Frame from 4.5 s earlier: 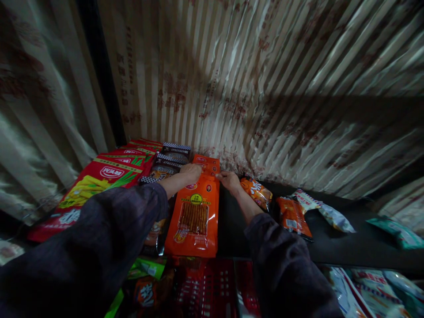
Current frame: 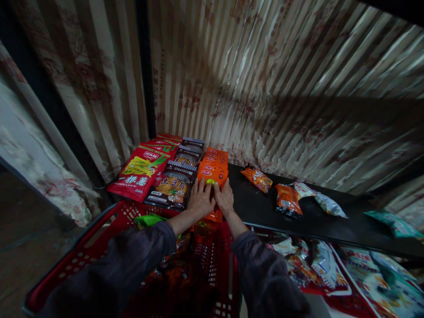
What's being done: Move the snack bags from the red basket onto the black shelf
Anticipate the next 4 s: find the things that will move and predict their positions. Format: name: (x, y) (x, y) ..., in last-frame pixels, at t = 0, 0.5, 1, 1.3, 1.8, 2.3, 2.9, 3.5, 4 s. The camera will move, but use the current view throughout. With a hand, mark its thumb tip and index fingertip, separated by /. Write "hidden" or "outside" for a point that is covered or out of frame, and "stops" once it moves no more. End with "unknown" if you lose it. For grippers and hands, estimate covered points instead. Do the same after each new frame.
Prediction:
left hand: (212, 198)/(209, 184) (212, 194)/(209, 183) (214, 180)/(207, 168) (212, 174)/(207, 162) (215, 173)/(208, 163) (215, 172)/(207, 162) (215, 172)/(208, 164) (209, 214)/(206, 198) (210, 206)/(205, 188)

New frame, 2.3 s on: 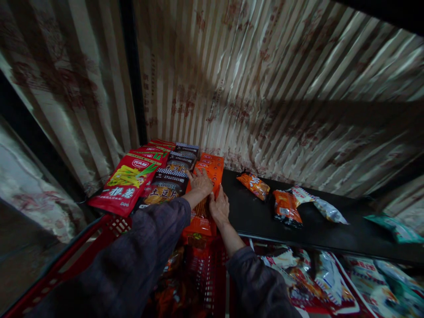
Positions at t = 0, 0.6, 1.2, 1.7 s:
left hand: (210, 180)/(202, 169) (210, 179)/(202, 171) (203, 227)/(200, 209) (204, 218)/(199, 198)

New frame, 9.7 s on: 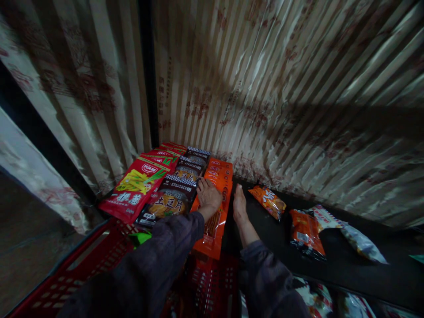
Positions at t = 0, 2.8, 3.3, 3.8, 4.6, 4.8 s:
orange spicy-strip snack bag: hidden (202, 260) (202, 264) (198, 259) (175, 306) (175, 299)
left hand: (215, 190)/(205, 180) outside/(164, 302) unknown
right hand: (240, 186)/(236, 184) (212, 257)/(215, 249) (214, 259)/(216, 256) (205, 268)/(201, 266) outside outside

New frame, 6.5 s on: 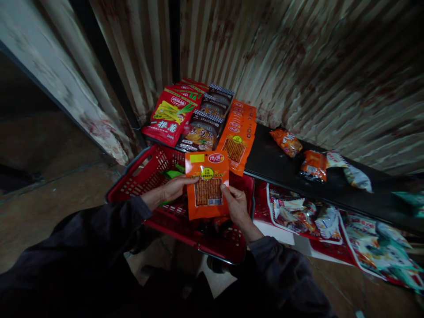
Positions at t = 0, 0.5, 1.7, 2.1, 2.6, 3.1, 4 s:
orange spicy-strip snack bag: (207, 185) (201, 183) (210, 168) (215, 165) (232, 173) (212, 185) (214, 187)
left hand: (202, 180)/(206, 178) (195, 171)/(198, 171) (199, 188)/(204, 185) (209, 183)/(216, 179) (224, 212)/(232, 188) (201, 165)/(198, 168) (202, 185)/(201, 186)
right hand: (222, 186)/(217, 193) (213, 192)/(208, 190) (215, 187)/(214, 179) (225, 179)/(234, 162) (239, 186)/(226, 178) (225, 186)/(217, 184) (235, 175)/(229, 175)

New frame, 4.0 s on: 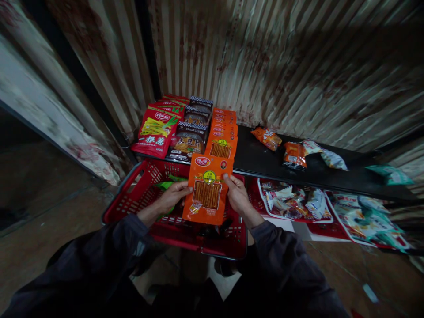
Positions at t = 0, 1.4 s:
orange spicy-strip snack bag: (207, 190) (200, 165)
left hand: (196, 190)/(195, 191) (194, 187)/(191, 168)
right hand: (223, 175)/(219, 177) (211, 186)/(207, 180)

